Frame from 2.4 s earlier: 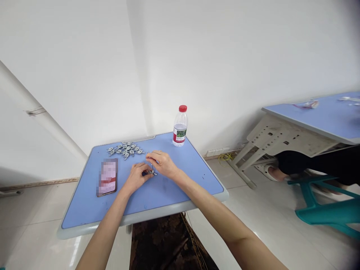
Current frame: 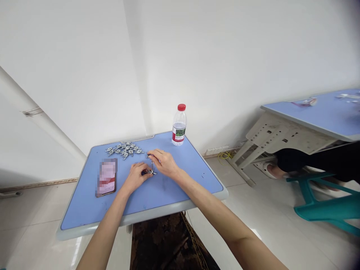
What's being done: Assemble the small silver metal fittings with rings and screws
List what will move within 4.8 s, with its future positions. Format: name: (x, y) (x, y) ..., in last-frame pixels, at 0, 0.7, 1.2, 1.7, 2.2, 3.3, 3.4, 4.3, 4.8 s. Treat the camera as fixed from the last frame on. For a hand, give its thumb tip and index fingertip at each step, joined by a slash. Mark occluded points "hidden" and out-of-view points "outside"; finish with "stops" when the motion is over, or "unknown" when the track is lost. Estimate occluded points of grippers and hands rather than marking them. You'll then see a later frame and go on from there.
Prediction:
right hand: (151, 156)/(147, 155) (148, 155)/(150, 157) (149, 156)/(151, 157) (150, 153)/(153, 155) (149, 154)/(153, 157) (150, 157)/(151, 157) (150, 156)/(151, 156) (148, 160)/(146, 161) (148, 161)/(139, 159)

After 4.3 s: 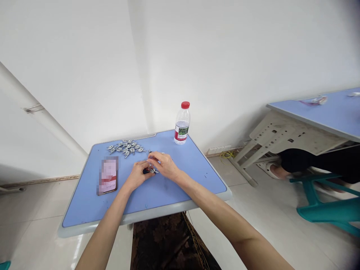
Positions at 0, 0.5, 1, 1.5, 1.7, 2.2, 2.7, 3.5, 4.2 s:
right hand: (149, 159)/(148, 160) (150, 160)/(141, 157) (151, 160)/(142, 156) (155, 156)/(147, 153) stops

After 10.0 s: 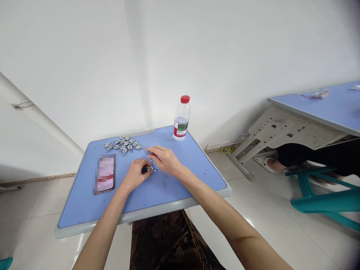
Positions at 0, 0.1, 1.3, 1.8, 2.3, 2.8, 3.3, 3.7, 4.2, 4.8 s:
small screwdriver: (151, 160) (151, 160) (153, 160) (161, 150) (161, 169) (161, 172) (164, 163) (165, 165) (165, 167) (165, 159)
silver metal fitting with black body: (149, 169) (148, 169) (150, 169) (151, 172) (152, 174) stops
left hand: (151, 170)/(151, 168) (152, 170)/(152, 169) (151, 171)/(151, 169) (153, 173)/(153, 173) stops
right hand: (151, 155)/(145, 150) (151, 154)/(144, 148) (149, 154)/(152, 156) (160, 150)/(161, 155) (158, 169)/(156, 170) (159, 170)/(158, 173) (160, 165)/(159, 167) (161, 166)/(160, 169) (159, 169)/(159, 172) (161, 168)/(159, 175)

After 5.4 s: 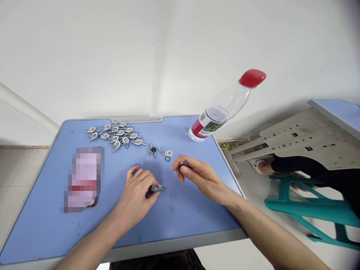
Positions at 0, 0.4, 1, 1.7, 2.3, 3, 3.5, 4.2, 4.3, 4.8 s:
small screwdriver: (183, 166) (177, 182) (171, 179) (166, 181) (165, 183) (164, 184) stops
right hand: (181, 166)/(174, 172) (181, 180)/(170, 179) (172, 179)/(168, 183) (172, 180)/(156, 169) (167, 181)/(157, 170) (166, 186)/(158, 178) (169, 186)/(161, 179) (169, 183)/(161, 180) (165, 187)/(164, 184) (164, 186)/(166, 186)

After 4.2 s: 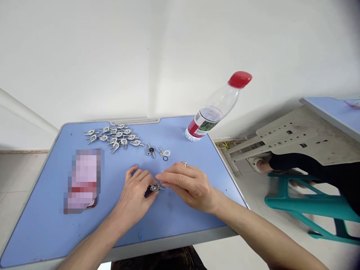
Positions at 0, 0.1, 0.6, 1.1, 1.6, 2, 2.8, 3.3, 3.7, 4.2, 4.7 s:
right hand: (167, 181)/(158, 178) (163, 184)/(162, 182) (162, 184)/(164, 184) (169, 181)/(156, 172) (168, 177)/(156, 171) (163, 177)/(159, 174) (161, 179)/(155, 174) (163, 177)/(154, 172) (159, 181)/(154, 176) (168, 179)/(155, 168) (167, 181)/(152, 171)

